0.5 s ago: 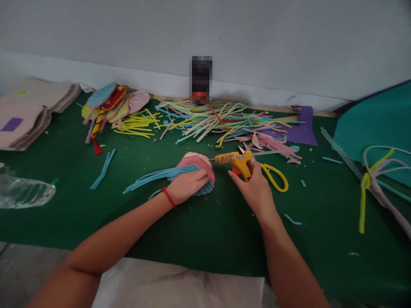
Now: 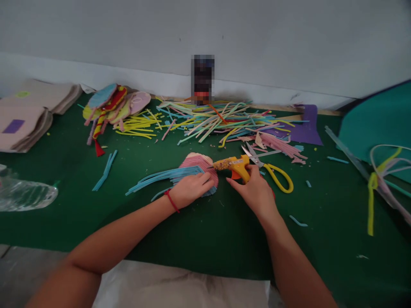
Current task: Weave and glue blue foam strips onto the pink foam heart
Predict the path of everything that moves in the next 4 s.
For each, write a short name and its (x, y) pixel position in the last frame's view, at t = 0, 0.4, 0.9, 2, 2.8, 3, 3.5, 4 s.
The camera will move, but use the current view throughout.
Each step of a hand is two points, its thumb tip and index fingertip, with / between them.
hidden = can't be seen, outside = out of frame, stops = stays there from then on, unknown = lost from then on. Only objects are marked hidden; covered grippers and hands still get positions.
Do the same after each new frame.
yellow hot glue gun: (236, 165) (232, 166) (229, 166) (229, 168) (229, 168) (232, 170) (236, 175) (241, 177)
left hand: (207, 183)/(211, 183) (202, 178)/(203, 174) (196, 172)/(197, 167) (198, 172)/(198, 169) stops
right hand: (229, 178)/(243, 169) (226, 179)/(237, 169) (226, 179)/(234, 170) (229, 183)/(235, 173) (229, 183)/(235, 172) (231, 185)/(238, 175) (237, 188)/(242, 178) (240, 193)/(245, 184)

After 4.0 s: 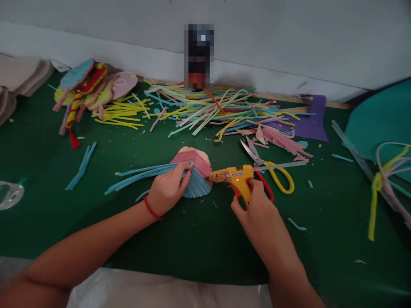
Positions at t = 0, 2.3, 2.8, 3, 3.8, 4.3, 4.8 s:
yellow hot glue gun: (238, 177) hidden (291, 174) stops
left hand: (189, 173)/(190, 169) (189, 178)/(196, 170) (192, 181)/(199, 177) (194, 187)/(201, 179) (195, 190)/(195, 169) (196, 190)/(197, 170) (196, 191)/(199, 173)

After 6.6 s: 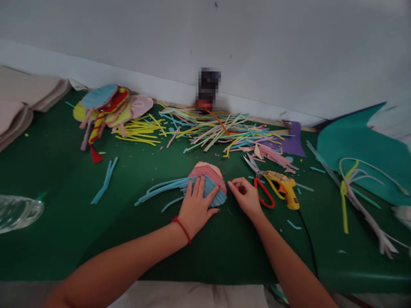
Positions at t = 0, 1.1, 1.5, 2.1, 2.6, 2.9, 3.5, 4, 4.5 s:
pink and blue woven heart: (207, 184) (208, 184) (208, 184) (209, 184) (209, 190) (211, 198) (226, 165) (219, 177) (214, 177)
left hand: (219, 210)/(219, 186) (216, 208)/(214, 184) (216, 207)/(214, 184) (212, 190)/(211, 174) (197, 179)/(194, 167) (202, 175)/(199, 160) (208, 173)/(204, 160) (206, 170)/(205, 160) (207, 174)/(204, 169)
right hand: (229, 184)/(231, 186) (223, 181)/(227, 188) (224, 179)/(228, 187) (230, 172)/(233, 187) (226, 177)/(222, 174) (219, 188)/(220, 187) (239, 172)/(238, 161) (236, 173)/(231, 176) (239, 169)/(233, 175)

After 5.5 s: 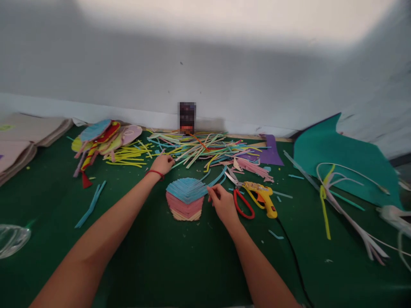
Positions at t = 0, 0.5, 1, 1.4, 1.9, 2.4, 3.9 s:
long blue strip: hidden (168, 126) (161, 118) (155, 111) (147, 88) (139, 96) (223, 166)
bundle of multicolored strips: (199, 147) (195, 148) (183, 148) (173, 147) (167, 140) (157, 140) (194, 147)
left hand: (176, 158)/(174, 153) (156, 125)/(158, 130) unknown
right hand: (208, 188)/(210, 196) (211, 186)/(212, 194) (216, 183)/(217, 196) (213, 184)/(216, 191) (216, 182)/(214, 191) (216, 182)/(214, 189) (222, 180)/(219, 171)

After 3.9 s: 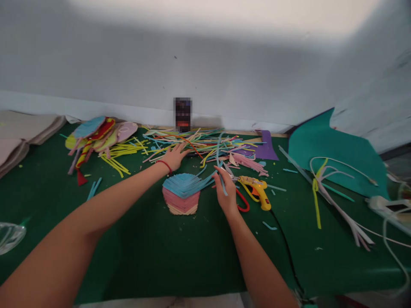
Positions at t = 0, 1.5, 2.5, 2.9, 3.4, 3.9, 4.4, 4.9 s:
pink and blue woven heart: (182, 193) (184, 194) (181, 197) (177, 196) (174, 195) stops
long blue strip: (218, 161) (218, 189) (211, 190) (205, 191) (188, 197) (188, 198) (181, 204) (191, 196)
bundle of multicolored strips: (189, 143) (176, 144) stops
left hand: (180, 159)/(191, 150) (169, 192)/(168, 181) (175, 208)/(173, 186) (175, 206)/(176, 188) (161, 184)/(170, 189) (161, 185)/(166, 190) (170, 194)/(180, 199) (146, 174)/(154, 177)
right hand: (217, 174)/(214, 166) (212, 191)/(207, 184) (200, 192)/(201, 192) (196, 193)/(195, 193) (192, 200)/(188, 198) (191, 200)/(189, 201) (183, 205)/(180, 208) (192, 197)/(192, 201)

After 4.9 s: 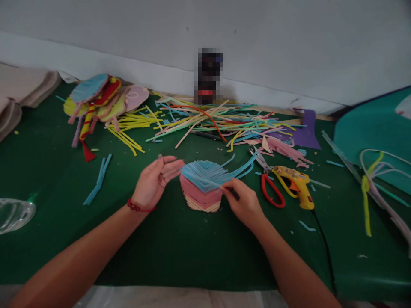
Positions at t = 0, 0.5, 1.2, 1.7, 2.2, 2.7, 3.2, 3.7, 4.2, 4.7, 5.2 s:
long blue strip: (221, 186) (217, 192) (217, 192) (218, 189) (215, 195) (211, 198) (211, 200) (212, 200) (212, 197) (213, 194) (214, 193)
left hand: (165, 155)/(175, 159) (195, 184)/(198, 182) (181, 173)/(182, 175) (181, 173)/(182, 175) (189, 187)/(193, 166) (203, 213)/(195, 185) (200, 208)/(189, 183) (199, 209)/(193, 182) unknown
right hand: (223, 187)/(221, 192) (218, 191)/(217, 196) (216, 192)/(217, 196) (218, 190)/(219, 194) (214, 195)/(211, 197) (211, 198)/(208, 199) (212, 200)/(209, 203) (211, 199)/(210, 203) (212, 198)/(209, 196) (211, 197)/(206, 197) (212, 196)/(206, 195)

